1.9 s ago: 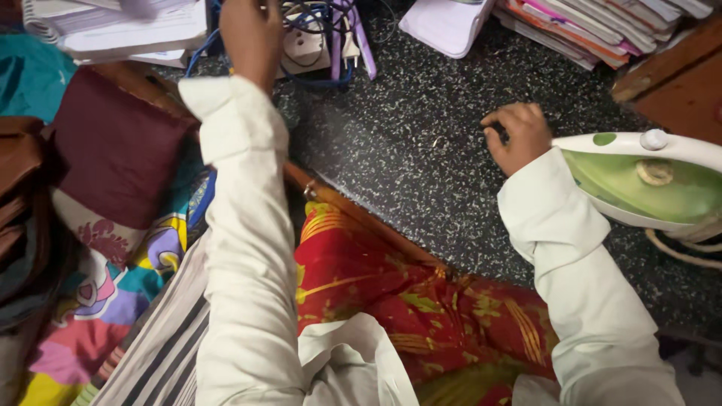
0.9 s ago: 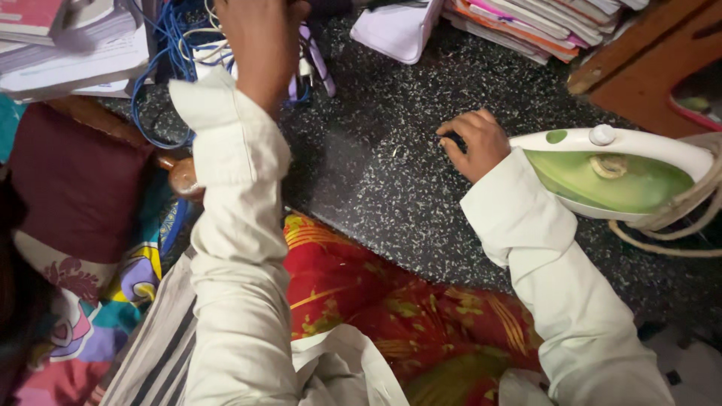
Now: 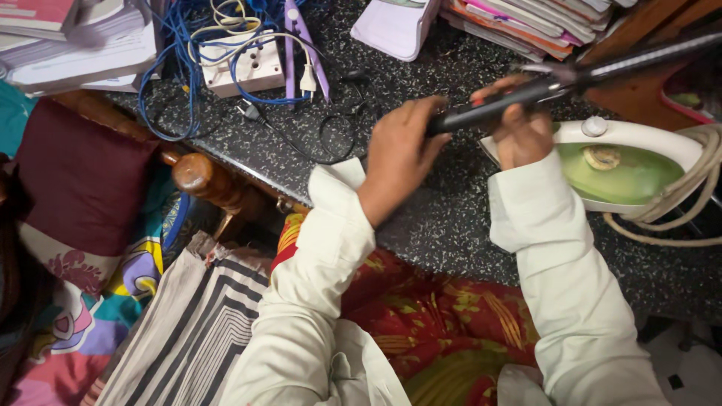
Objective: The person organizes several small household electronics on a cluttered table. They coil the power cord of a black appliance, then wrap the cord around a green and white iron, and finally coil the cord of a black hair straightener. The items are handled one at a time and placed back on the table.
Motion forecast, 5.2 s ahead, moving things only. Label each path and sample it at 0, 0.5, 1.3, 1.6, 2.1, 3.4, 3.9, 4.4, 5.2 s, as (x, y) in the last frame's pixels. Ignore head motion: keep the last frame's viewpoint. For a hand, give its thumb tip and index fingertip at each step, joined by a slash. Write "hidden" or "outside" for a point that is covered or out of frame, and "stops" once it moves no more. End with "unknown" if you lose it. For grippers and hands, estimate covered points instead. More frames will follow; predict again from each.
black hair curling brush with cord: (575, 77) (690, 90) (635, 74) outside outside (465, 70) (496, 59) (502, 94) (467, 66)
left hand: (447, 137)/(443, 104) (327, 92)/(329, 76) (510, 119)/(508, 87) (431, 53)/(456, 34) (426, 54)/(438, 33) (454, 93)/(444, 52) (484, 83)/(488, 30) (528, 123)/(522, 66) (487, 78)/(473, 39)
right hand: (515, 109)/(505, 80) (675, 92)/(667, 65) (540, 132)/(541, 82) (423, 157)/(442, 97) (451, 104)/(462, 63) (583, 68)/(576, 51) (510, 84)/(505, 78) (505, 104)/(505, 89) (493, 122)/(508, 106)

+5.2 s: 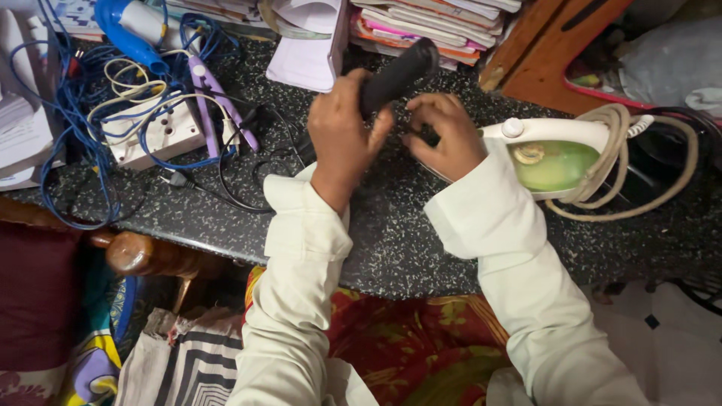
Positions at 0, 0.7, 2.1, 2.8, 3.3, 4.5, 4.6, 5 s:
black hair curling brush with cord: (367, 98) (389, 132) (374, 132) (375, 150) (329, 96) (376, 144) (376, 147) (331, 95)
left hand: (388, 105)/(365, 73) (406, 150)/(407, 108) (407, 178)/(399, 106) (416, 166)/(382, 111) (339, 113)/(310, 69) (392, 165)/(388, 134) (395, 173)/(391, 140) (346, 102)/(327, 78)
right hand: (409, 139)/(417, 122) (446, 115)/(446, 92) (428, 144)/(417, 158) (387, 99)/(386, 100) (382, 156)/(386, 143) (351, 206)/(351, 198) (349, 207)/(342, 195) (367, 179)/(376, 170)

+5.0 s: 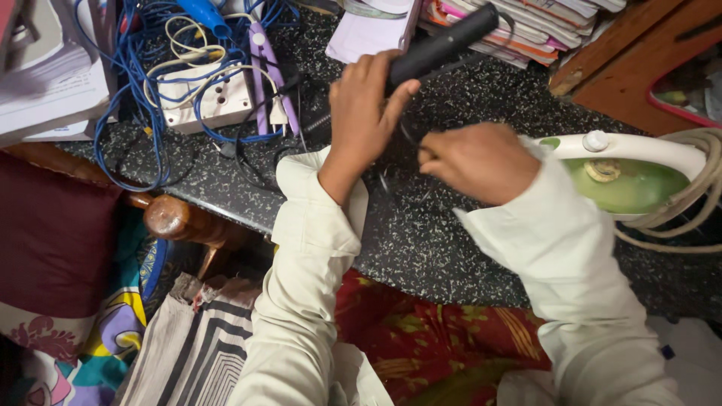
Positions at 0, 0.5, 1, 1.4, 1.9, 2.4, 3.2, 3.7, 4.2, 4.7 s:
black hair curling brush with cord: (400, 71) (366, 60) (370, 64) (432, 127) (422, 124) (421, 118) (432, 138) (382, 85) (384, 94) (392, 118)
left hand: (416, 81)/(398, 51) (386, 67)/(359, 38) (390, 75)/(360, 43) (456, 140)/(456, 102) (439, 111)/(437, 110) (441, 120)/(429, 107) (462, 167)/(457, 107) (405, 86)/(397, 48) (412, 98)/(404, 65) (429, 128)/(410, 98)
right hand: (425, 169)/(435, 161) (561, 105)/(586, 83) (670, 83)/(691, 59) (658, 83)/(676, 61) (580, 71)/(594, 49) (472, 126)/(473, 97) (519, 67)/(521, 72) (534, 207)/(530, 206) (377, 256)/(369, 249) (366, 252)/(355, 245)

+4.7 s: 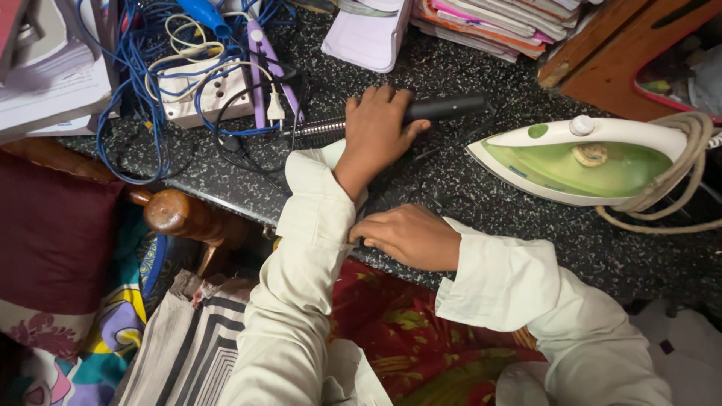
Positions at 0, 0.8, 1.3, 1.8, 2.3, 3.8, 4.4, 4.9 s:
black hair curling brush with cord: (389, 116) (395, 124) (400, 130) (402, 103) (344, 15) (333, 32) (380, 52) (408, 103)
left hand: (425, 125)/(407, 97) (414, 155)/(430, 106) (429, 145)/(437, 114) (423, 125)/(427, 77) (378, 16)/outside (353, 30)/outside (401, 53)/(376, 3) (440, 110)/(472, 78)
right hand: (365, 243)/(354, 237) (486, 106)/(476, 100) (500, 89)/(499, 80) (440, 113)/(436, 109) (530, 122)/(524, 127) (461, 94)/(464, 90) (664, 116)/(640, 114) (566, 66)/(556, 52)

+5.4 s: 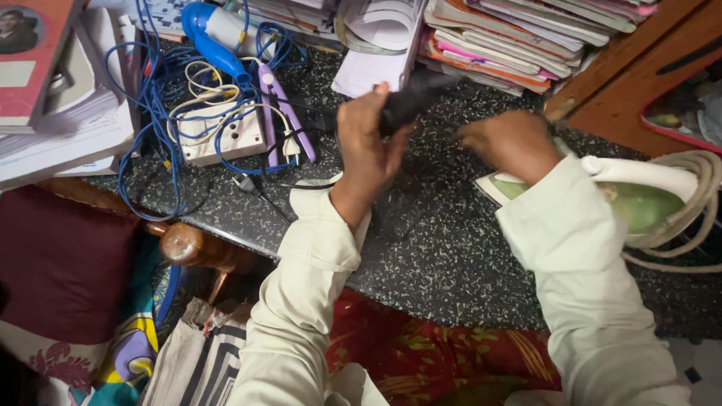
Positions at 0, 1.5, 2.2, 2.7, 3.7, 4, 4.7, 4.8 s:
black hair curling brush with cord: (381, 113) (403, 146) (438, 115) (442, 161) (446, 119) (471, 158) (444, 126) (440, 123)
left hand: (412, 119)/(382, 84) (432, 159)/(409, 121) (341, 121)/(364, 68) (422, 150)/(434, 104) (491, 109)/(474, 67) (506, 166)/(544, 112) (451, 128)/(469, 85) (443, 123)/(470, 82)
right hand: (462, 142)/(457, 136) (521, 158)/(519, 151) (460, 170)/(445, 162) (483, 167)/(464, 168) (631, 149)/(636, 129) (681, 88)/(696, 76) (532, 126)/(535, 120) (509, 157)/(516, 149)

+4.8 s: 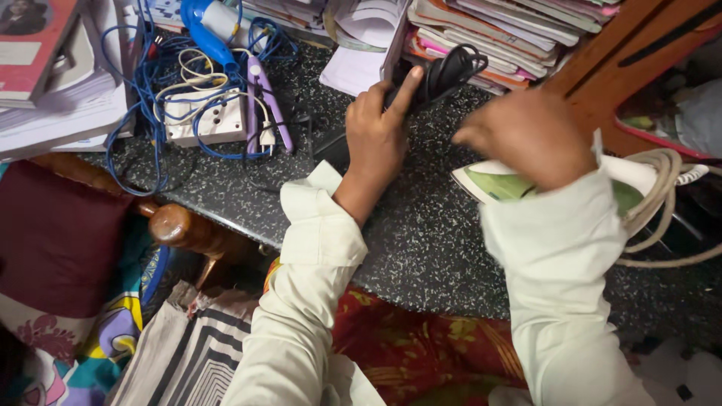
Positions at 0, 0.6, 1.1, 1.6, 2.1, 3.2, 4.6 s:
black hair curling brush with cord: (395, 109) (414, 121) (394, 110) (402, 122) (404, 114) (424, 127) (417, 131)
left hand: (401, 112)/(416, 68) (414, 128)/(431, 84) (401, 114)/(416, 74) (418, 127)/(446, 100) (406, 120)/(408, 69) (430, 143)/(444, 103) (419, 140)/(451, 103)
right hand: (460, 143)/(469, 137) (502, 102)/(475, 81) (454, 140)/(447, 138) (473, 93)/(474, 88) (433, 142)/(432, 135) (501, 105)/(505, 97) (480, 121)/(472, 109)

